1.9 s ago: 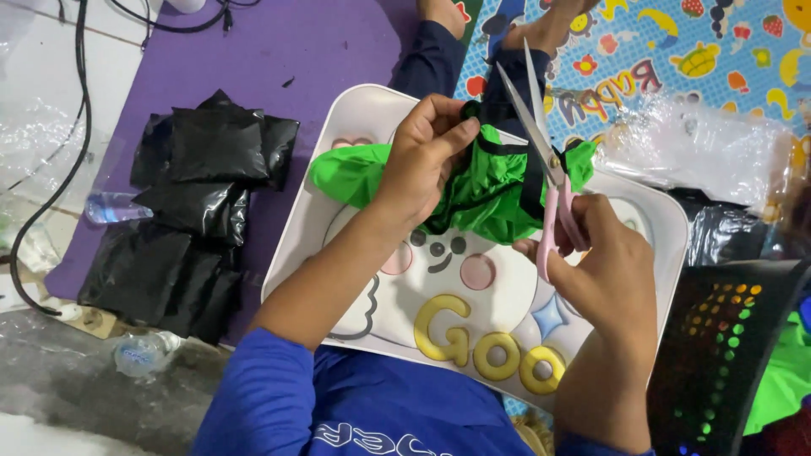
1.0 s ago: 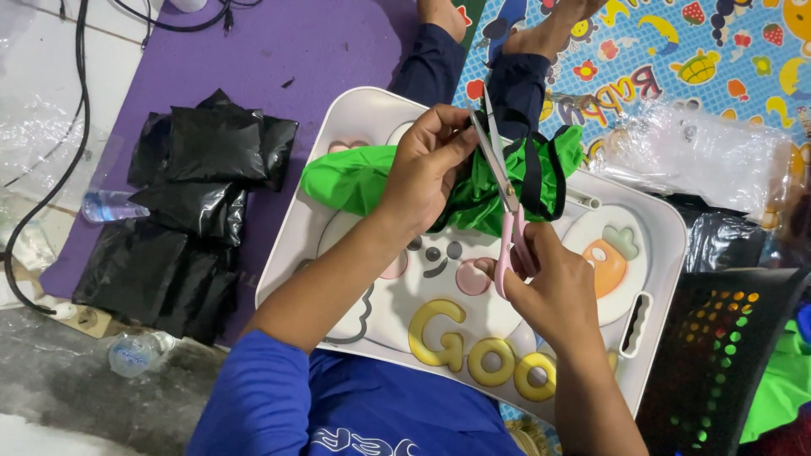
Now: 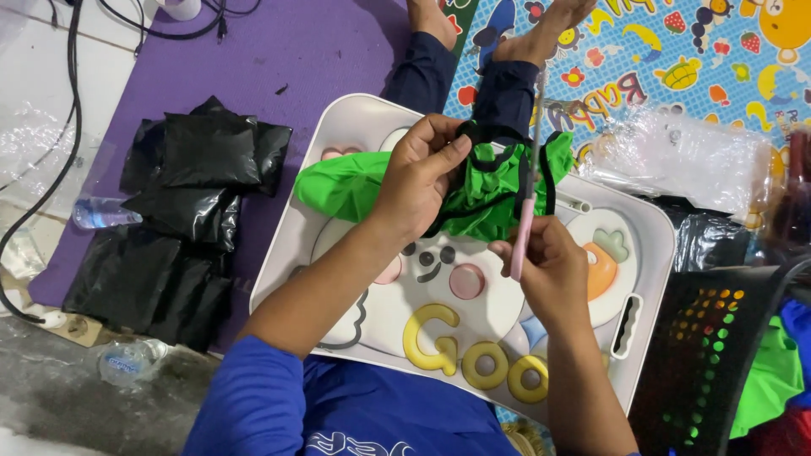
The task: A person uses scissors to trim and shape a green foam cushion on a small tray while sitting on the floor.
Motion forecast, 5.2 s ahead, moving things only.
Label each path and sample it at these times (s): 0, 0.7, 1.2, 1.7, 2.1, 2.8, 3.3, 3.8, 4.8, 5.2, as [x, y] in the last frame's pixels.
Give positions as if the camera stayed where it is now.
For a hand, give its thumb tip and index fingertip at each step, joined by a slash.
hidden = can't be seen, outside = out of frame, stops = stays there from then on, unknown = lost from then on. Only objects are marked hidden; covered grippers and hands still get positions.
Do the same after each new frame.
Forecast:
pink-handled scissors: [530, 186] [503, 203] [502, 202] [500, 197] [499, 196] [533, 193] [491, 208] [506, 205] [610, 186] [551, 199]
left hand: [470, 140]/[469, 129] [452, 129]/[450, 112] [451, 130]/[454, 114] [459, 138]/[461, 118] [460, 137]/[460, 120] [463, 139]/[466, 125] [463, 142]/[465, 127] [465, 154]/[470, 142] [485, 175]/[491, 161] [472, 160]/[480, 139]
right hand: [492, 245]/[516, 238] [495, 269]/[512, 247] [489, 269]/[505, 245] [492, 265]/[504, 240] [496, 262]/[509, 232] [502, 253]/[515, 230] [473, 283]/[490, 245] [485, 269]/[510, 244] [530, 240]/[559, 221] [502, 267]/[530, 230]

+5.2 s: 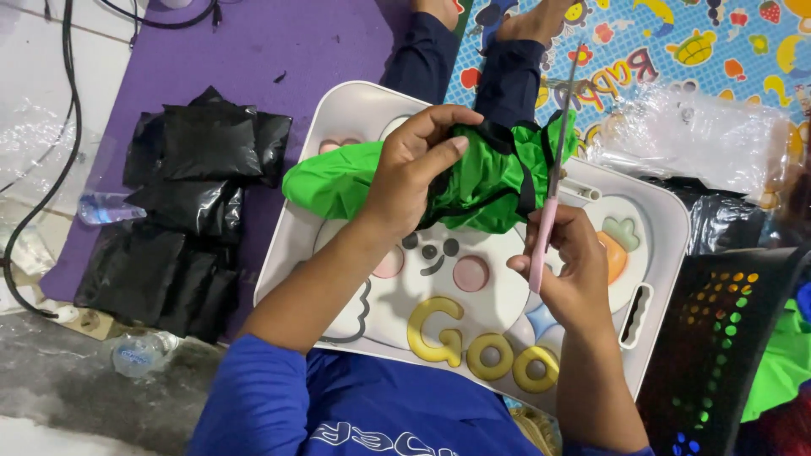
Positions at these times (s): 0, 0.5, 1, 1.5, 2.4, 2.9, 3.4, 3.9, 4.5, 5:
pink-handled scissors: [554, 184] [553, 183] [558, 182] [546, 194] [554, 189] [547, 170] [503, 193] [491, 191] [491, 190] [541, 191]
green fabric cover with black trim: [433, 179] [430, 176] [419, 178] [412, 181] [412, 182] [424, 178] [430, 181] [430, 183] [428, 183] [428, 176]
left hand: [470, 145]/[478, 122] [483, 159]/[471, 126] [465, 160]/[458, 114] [461, 179]/[472, 128] [472, 175]/[476, 124] [479, 181]/[487, 135] [502, 202]/[502, 153] [490, 203]/[494, 163] [487, 200]/[493, 159] [485, 190]/[494, 133]
right hand: [503, 255]/[533, 217] [503, 248]/[537, 214] [548, 238]/[582, 205] [551, 243]/[579, 222] [547, 237]/[565, 220] [567, 256]/[520, 224] [473, 270]/[480, 225] [503, 278]/[472, 234] [516, 277]/[471, 235] [502, 267]/[514, 240]

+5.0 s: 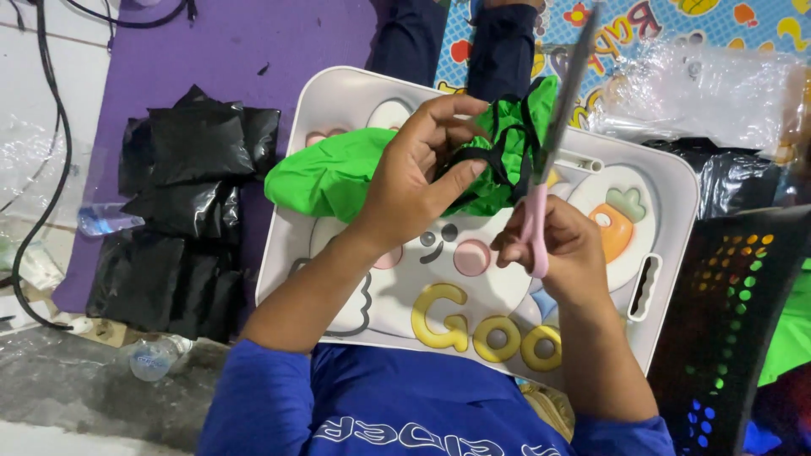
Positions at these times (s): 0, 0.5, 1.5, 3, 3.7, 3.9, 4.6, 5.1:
pink-handled scissors: [544, 167] [563, 178] [595, 177] [586, 194] [614, 191] [635, 172] [517, 184] [522, 181]
green fabric cover with black trim: [414, 165] [412, 175] [415, 175] [454, 193] [454, 191] [444, 186] [393, 174] [380, 176]
left hand: [478, 175]/[482, 111] [465, 152]/[459, 118] [472, 172]/[486, 136] [513, 230]/[524, 223] [513, 223]/[529, 206] [499, 203]/[513, 185] [448, 132]/[458, 110] [444, 134]/[454, 127]
right hand: [505, 253]/[517, 223] [521, 249]/[552, 215] [546, 244]/[577, 217] [528, 227]/[557, 215] [523, 221]/[552, 208] [529, 227]/[559, 211] [502, 251]/[534, 227] [519, 242]/[543, 226]

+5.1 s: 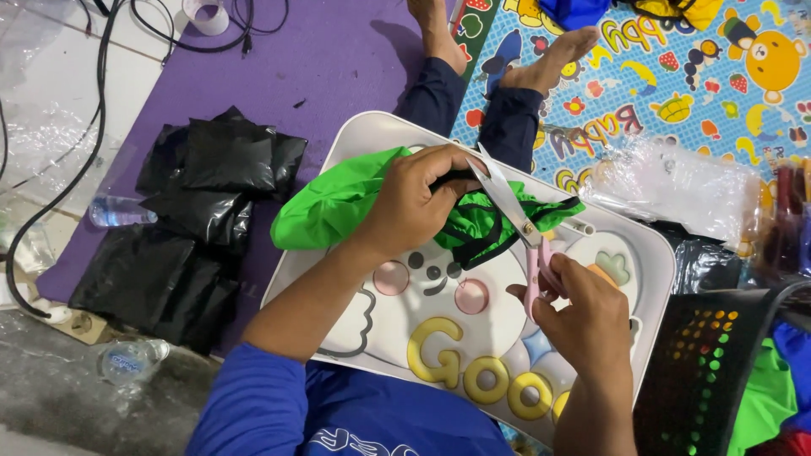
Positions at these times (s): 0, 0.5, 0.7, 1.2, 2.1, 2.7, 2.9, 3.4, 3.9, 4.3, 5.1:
pink-handled scissors: [530, 232] [533, 234] [535, 236] [623, 223] [542, 227] [559, 228] [542, 232] [531, 237] [531, 238] [535, 237] [542, 234]
left hand: [478, 179]/[489, 174] [470, 190]/[480, 172] [467, 188]/[478, 171] [472, 180]/[478, 161] [482, 182]/[480, 158] [478, 181]/[475, 159] [475, 177]/[472, 166] [471, 191]/[478, 174] [471, 194]/[475, 174] [477, 195]/[477, 177] [477, 187]/[483, 176]
right hand: [522, 285]/[545, 271] [520, 293]/[551, 283] [524, 293]/[555, 289] [561, 279]/[591, 261] [506, 298]/[540, 272] [521, 297]/[553, 272] [522, 311]/[551, 288] [516, 308]/[544, 278] [520, 303]/[550, 281] [526, 295]/[551, 278] [518, 300]/[548, 275]

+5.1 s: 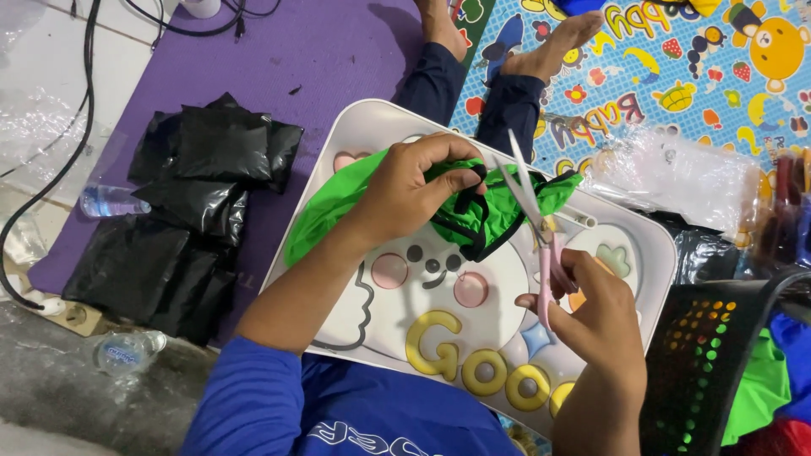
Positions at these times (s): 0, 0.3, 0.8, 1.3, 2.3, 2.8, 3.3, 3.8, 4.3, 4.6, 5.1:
pink-handled scissors: [544, 228] [528, 232] [527, 233] [633, 211] [576, 157] [574, 154] [578, 146] [592, 170] [689, 161] [566, 174] [571, 155]
green fabric cover with black trim: [424, 201] [423, 200] [422, 199] [426, 197] [456, 199] [454, 204] [456, 207] [454, 200] [455, 205] [451, 206] [440, 210]
left hand: [479, 180]/[485, 168] [483, 184]/[486, 175] [479, 188]/[483, 178] [478, 173]/[488, 157] [514, 209]/[493, 200] [503, 209]/[510, 196] [510, 219]/[520, 198] [489, 194]/[496, 167] [485, 196]/[500, 174] [492, 205]/[504, 192] [506, 212]/[511, 220]
right hand: [518, 295]/[548, 269] [515, 293]/[535, 271] [516, 291]/[539, 271] [559, 261]/[582, 248] [520, 215]/[539, 203] [524, 215]/[534, 207] [528, 200]/[537, 195] [520, 220]/[558, 204] [593, 204]/[618, 198] [511, 224]/[541, 210] [520, 227]/[535, 208]

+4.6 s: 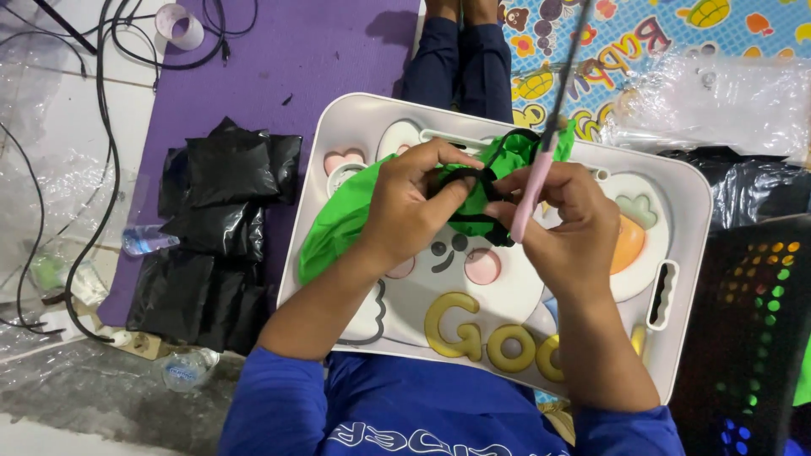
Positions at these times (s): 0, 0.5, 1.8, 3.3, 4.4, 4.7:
pink-handled scissors: [549, 136] [557, 111] [501, 150] [467, 168] [566, 122] [583, 127]
green fabric cover with black trim: [428, 194] [420, 199] [367, 183] [329, 197] [408, 207] [420, 209]
left hand: [470, 186]/[479, 170] [483, 191]/[491, 198] [375, 127]/[400, 103] [370, 131]/[372, 101] [460, 193]/[478, 185] [468, 190]/[478, 177]
right hand: [497, 201]/[527, 180] [511, 201]/[527, 176] [460, 238]/[509, 197] [484, 232]/[500, 218] [491, 200]/[524, 166] [504, 199]/[537, 171]

